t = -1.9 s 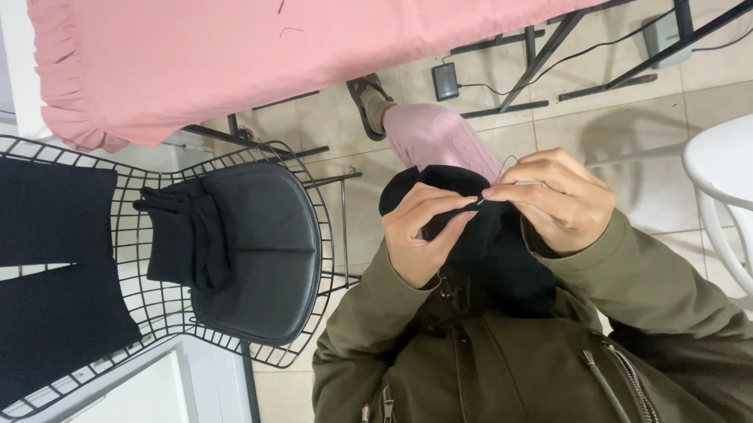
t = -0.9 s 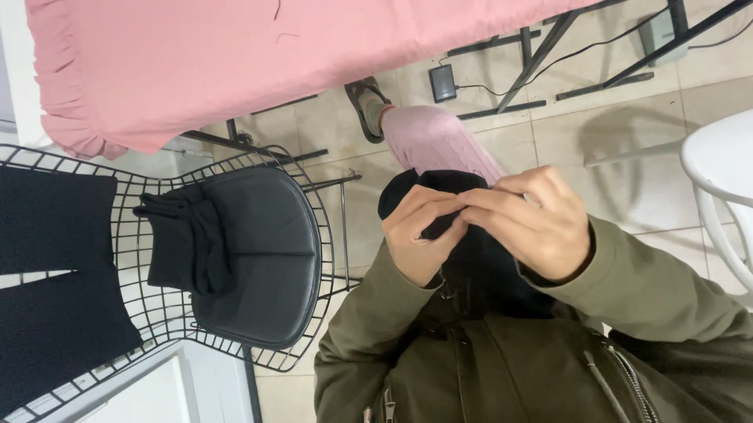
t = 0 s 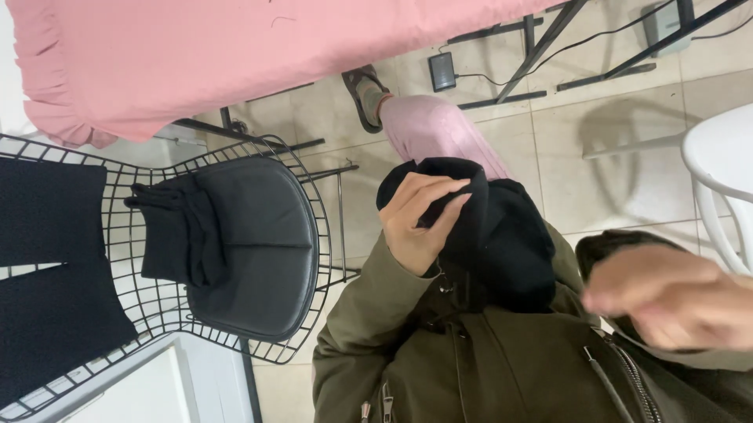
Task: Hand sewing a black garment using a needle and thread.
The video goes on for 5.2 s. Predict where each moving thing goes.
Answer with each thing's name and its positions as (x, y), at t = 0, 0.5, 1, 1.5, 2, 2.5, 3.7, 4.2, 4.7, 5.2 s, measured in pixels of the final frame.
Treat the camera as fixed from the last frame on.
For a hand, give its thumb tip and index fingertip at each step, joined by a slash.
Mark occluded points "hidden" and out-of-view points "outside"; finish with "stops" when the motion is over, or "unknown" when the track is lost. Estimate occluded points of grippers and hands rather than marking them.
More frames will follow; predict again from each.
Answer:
black garment: (482, 233) (482, 232) (483, 232) (483, 232) (483, 235) (483, 238) (483, 251) (487, 230) (488, 231) (488, 238)
left hand: (466, 197)/(460, 181) (472, 204)/(467, 185) (471, 203)/(468, 186) (472, 206)/(470, 189) (472, 206)/(468, 189) (473, 210)/(469, 194) (475, 213)/(472, 195) (466, 193)/(460, 181) (464, 194)/(463, 178) (466, 205)/(467, 185)
right hand: (642, 333)/(655, 327) (513, 184)/(502, 173) (516, 183)/(506, 176) (516, 187)/(505, 176) (511, 187)/(498, 176) (505, 191)/(494, 182) (495, 225)/(474, 204) (507, 347)/(514, 333) (536, 359)/(545, 342) (512, 191)/(502, 181)

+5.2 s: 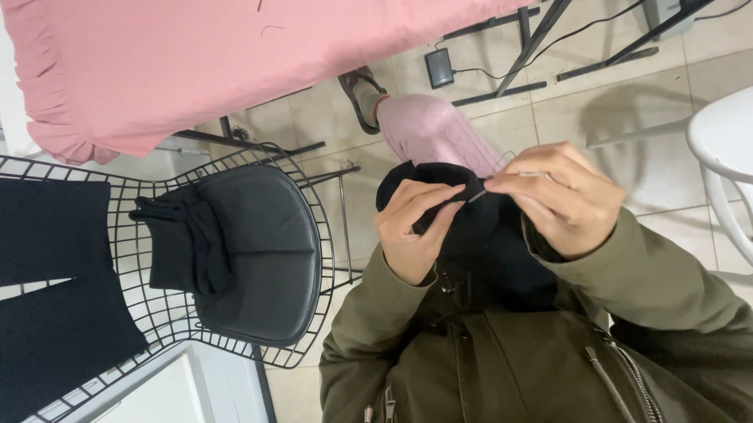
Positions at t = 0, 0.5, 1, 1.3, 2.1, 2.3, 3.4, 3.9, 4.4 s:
left hand: (458, 205)/(456, 186) (459, 205)/(455, 186) (462, 206)/(460, 189) (467, 207)/(463, 191) (468, 208)/(468, 191) (466, 208)/(466, 190) (468, 211)/(467, 194) (468, 219)/(468, 204) (472, 216)/(470, 202)

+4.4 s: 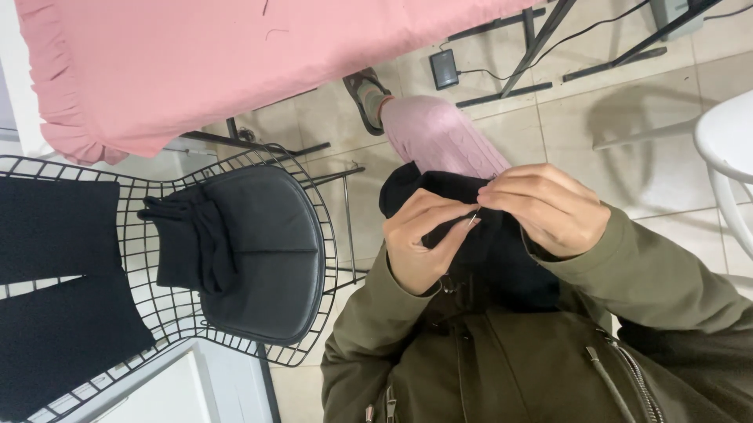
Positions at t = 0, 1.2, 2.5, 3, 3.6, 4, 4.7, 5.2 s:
black garment: (487, 244) (485, 238) (485, 243) (485, 243) (483, 244) (480, 245) (478, 249) (483, 230)
sewing needle with thread: (475, 214) hidden (479, 203) (478, 207) (479, 211) (476, 211) (480, 271) (483, 318)
right hand: (499, 206)/(488, 191) (575, 387)/(574, 374) (517, 198)/(498, 190) (510, 204)/(494, 192) (504, 205)/(492, 195) (502, 205)/(488, 196) (492, 226)/(477, 211) (498, 311)/(484, 294)

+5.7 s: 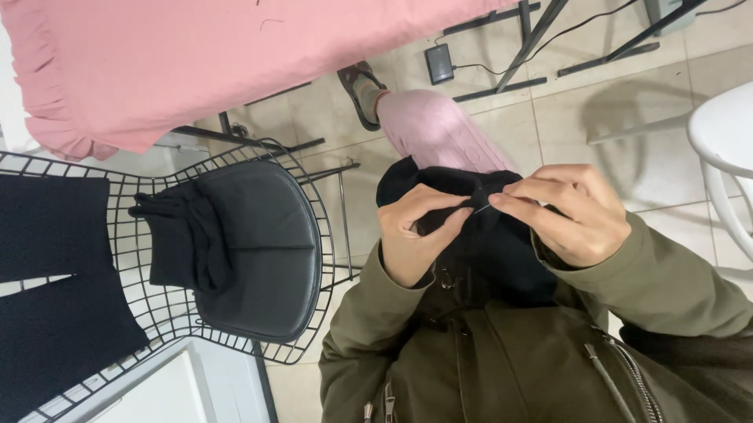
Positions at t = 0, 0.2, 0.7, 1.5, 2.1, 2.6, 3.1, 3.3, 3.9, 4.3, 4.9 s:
black garment: (482, 237) (482, 237) (485, 237) (484, 235) (485, 235) (486, 235) (487, 237) (487, 236) (485, 235) (483, 236) (488, 217)
sewing needle with thread: (482, 208) (482, 226) hidden hidden (481, 202) (484, 201) (483, 207) (482, 206) (486, 201) (481, 193) (467, 279)
right hand: (514, 201)/(497, 195) (509, 217)/(496, 206) (593, 187)/(598, 187) (653, 215)/(648, 204) (511, 196)/(494, 188) (508, 195)/(500, 187) (502, 198)/(494, 191) (499, 200)/(494, 194) (511, 191)/(505, 183) (503, 198)/(491, 182) (473, 287)/(468, 281)

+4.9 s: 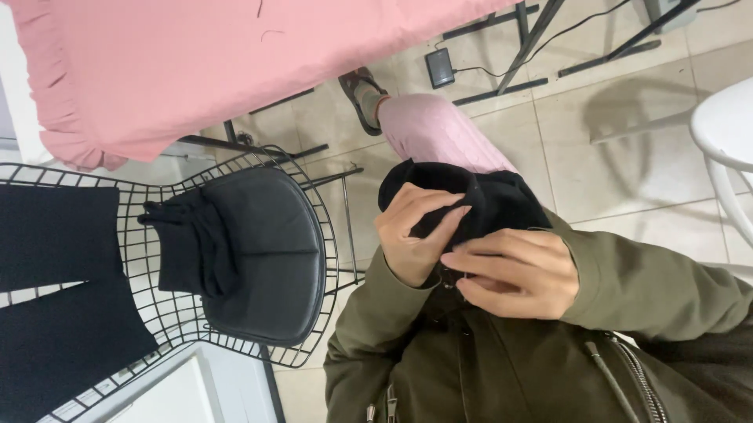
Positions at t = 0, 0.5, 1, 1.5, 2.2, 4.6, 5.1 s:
black garment: (485, 217) (478, 237) (479, 237) (479, 238) (476, 243) (467, 234) (467, 227)
sewing needle with thread: (465, 280) (487, 211) (491, 209) (495, 225) (503, 253) hidden hidden
blue thread snips: hidden hidden hidden hidden outside hidden (482, 129)
left hand: (464, 209)/(455, 197) (461, 213)/(452, 199) (463, 214)/(456, 199) (461, 210)/(456, 195) (466, 202)/(466, 190) (436, 173)/(430, 167) (436, 177)/(453, 157)
right hand: (471, 288)/(466, 281) (496, 210)/(493, 202) (498, 207)/(495, 201) (514, 225)/(511, 222) (526, 255)/(515, 246) unknown

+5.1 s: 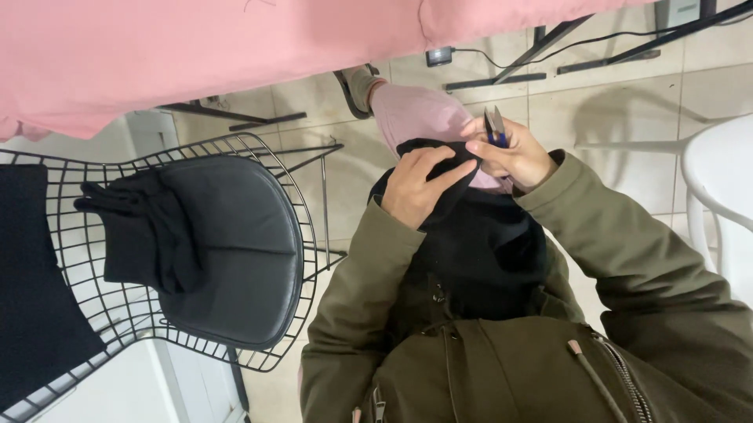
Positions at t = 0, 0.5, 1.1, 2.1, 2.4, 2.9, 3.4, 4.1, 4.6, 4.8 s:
black garment: (473, 235) (474, 238) (473, 240) (456, 226) stops
blue thread snips: (495, 129) (503, 140) (463, 155) (531, 118) (533, 114) (537, 120) (545, 122) outside outside outside
long dark thread scrap: (253, 4) (253, 4) (253, 4) (253, 4) outside outside hidden hidden hidden hidden
left hand: (446, 179)/(469, 160) (443, 156)/(445, 150) (436, 162)/(439, 152) outside outside (273, 0)/(265, 0) outside outside (372, 172)/(362, 155) (416, 192)/(407, 162)
right hand: (475, 147)/(467, 134) (489, 148)/(487, 137) (462, 166)/(476, 158) (514, 124)/(534, 109) (518, 125)/(536, 109) (517, 127)/(537, 114) (529, 128)/(547, 113) outside (425, 126)/(415, 96) (420, 174)/(411, 162)

